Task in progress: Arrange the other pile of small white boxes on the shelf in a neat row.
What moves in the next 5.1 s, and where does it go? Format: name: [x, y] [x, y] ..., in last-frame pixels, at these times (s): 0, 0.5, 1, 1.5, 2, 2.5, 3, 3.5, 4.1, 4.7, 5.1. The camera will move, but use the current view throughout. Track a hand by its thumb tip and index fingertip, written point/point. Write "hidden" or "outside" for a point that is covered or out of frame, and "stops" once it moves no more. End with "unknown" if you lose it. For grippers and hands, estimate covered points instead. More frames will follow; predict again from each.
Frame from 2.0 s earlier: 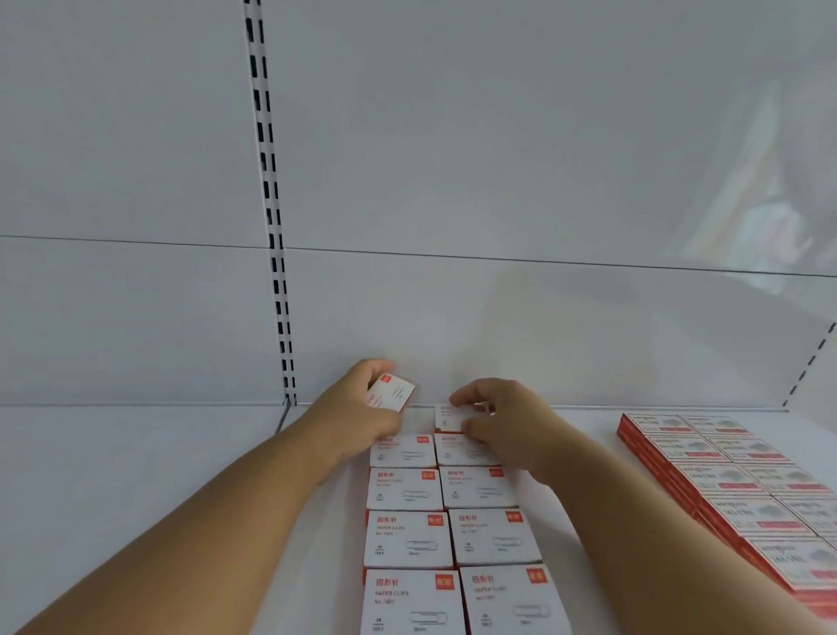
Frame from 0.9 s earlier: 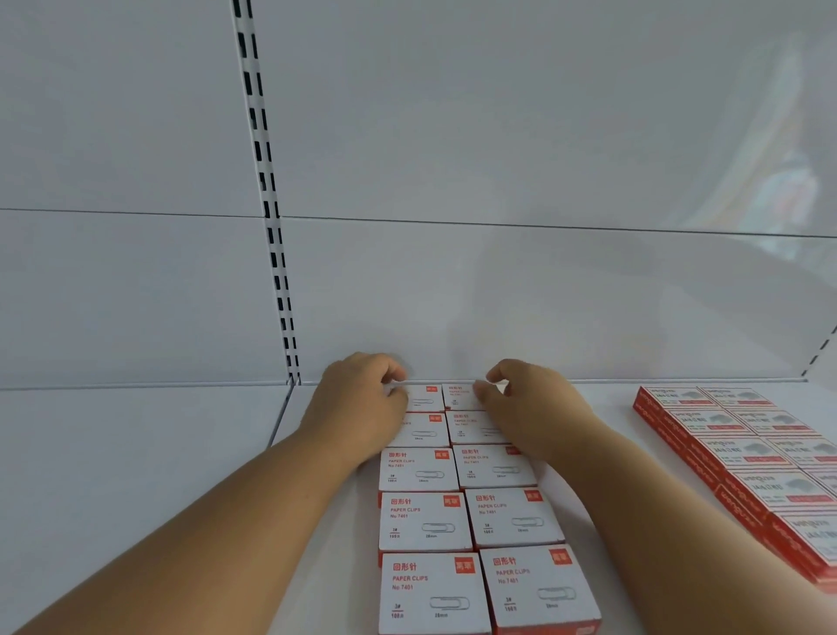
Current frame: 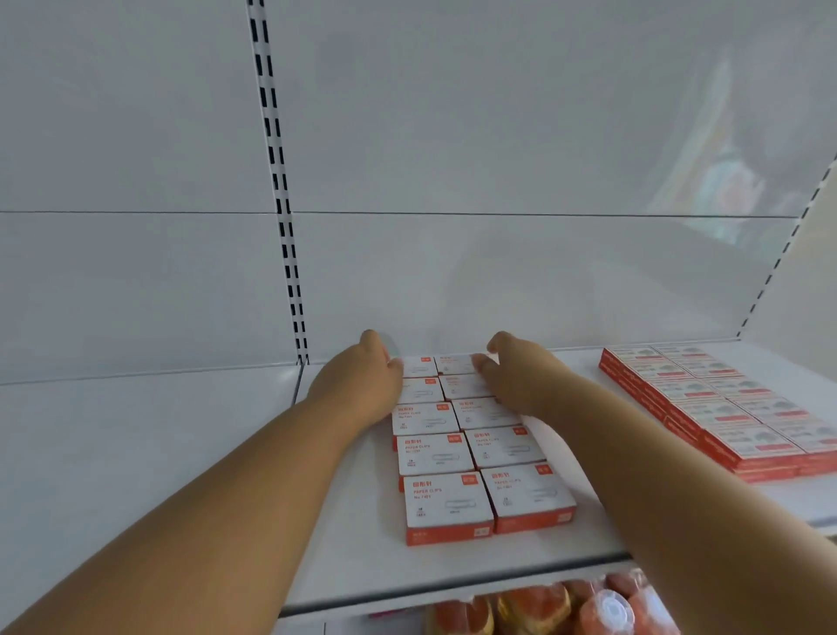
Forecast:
left hand: [395, 351]/[381, 355] [413, 396]/[385, 393] [453, 463]/[410, 438] [466, 523]/[441, 459] [472, 517]/[442, 454] [404, 434]/[379, 482] [407, 436]/[387, 480] [391, 394]/[372, 427] [393, 393]/[376, 434] [392, 369]/[373, 402] [399, 369]/[378, 401]
right hand: [476, 351]/[490, 347] [497, 392]/[514, 378] [520, 424]/[529, 428] [510, 532]/[483, 459] [498, 520]/[483, 457] [520, 417]/[553, 461] [522, 422]/[546, 461] [510, 387]/[537, 428] [495, 385]/[521, 415] [482, 367]/[504, 397] [482, 369]/[508, 396]

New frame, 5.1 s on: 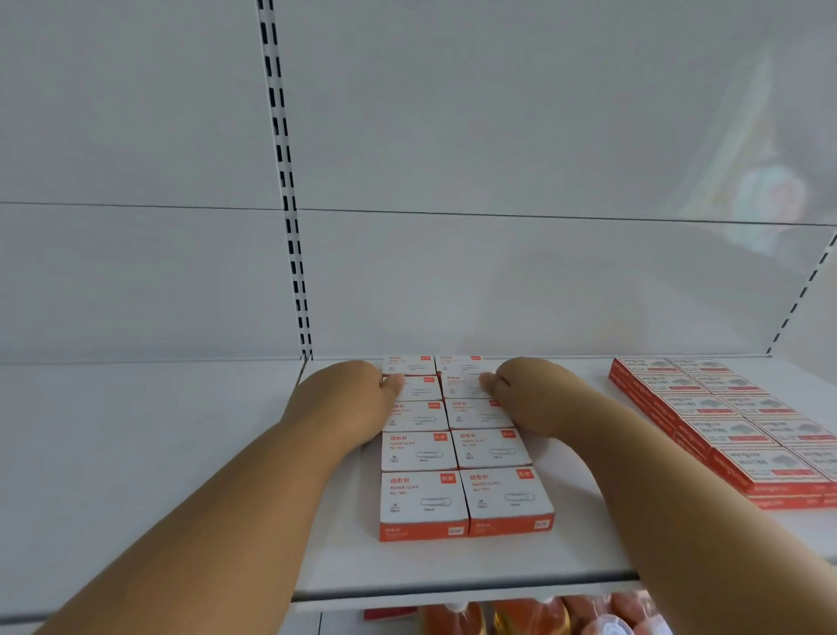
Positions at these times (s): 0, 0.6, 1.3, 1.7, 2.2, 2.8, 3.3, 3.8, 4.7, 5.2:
small white and orange paper clip box: [409, 364] [409, 364] [414, 365] [415, 364] [425, 366] [428, 367] [425, 366] [410, 367] stops
left hand: [397, 368]/[374, 399] [396, 369]/[373, 401] [388, 353]/[371, 386] [384, 332]/[368, 356] [421, 354]/[429, 355] [421, 355]/[432, 359] [413, 348]/[420, 340] [455, 558]/[454, 429] [442, 484]/[431, 396] [401, 425]/[367, 472]
right hand: [482, 372]/[507, 401] [476, 376]/[504, 400] [476, 359]/[491, 378] [480, 333]/[498, 356] [453, 357]/[450, 357] [453, 359]/[450, 360] [454, 353]/[450, 356] [486, 499]/[470, 405] [500, 490]/[482, 399] [499, 414]/[536, 447]

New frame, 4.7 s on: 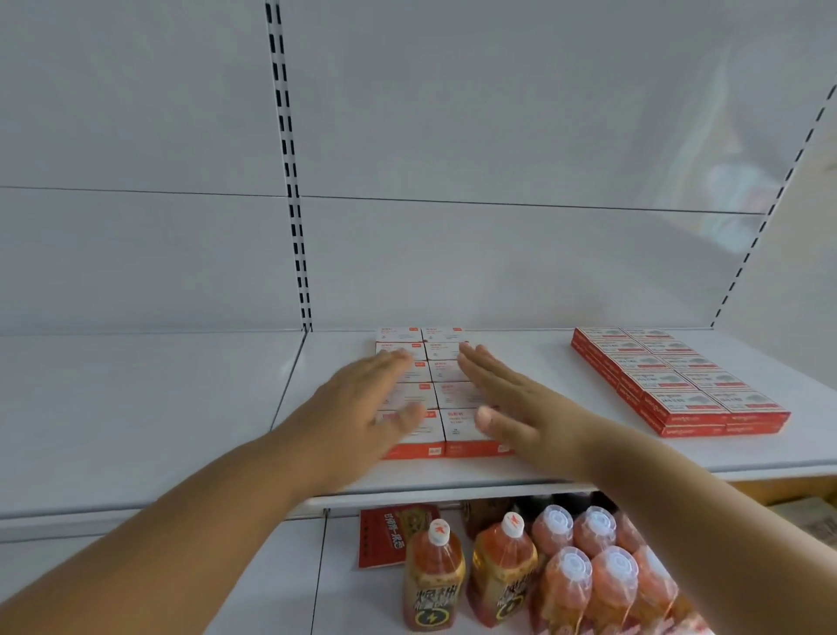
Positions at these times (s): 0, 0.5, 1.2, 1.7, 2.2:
left hand: [423, 408]/[416, 350] [392, 378]/[363, 417] [380, 353]/[358, 389] [382, 353]/[363, 383] [385, 341]/[372, 366]
right hand: [468, 413]/[458, 353] [473, 369]/[504, 397] [473, 359]/[490, 380] [469, 351]/[497, 380] [466, 344]/[474, 363]

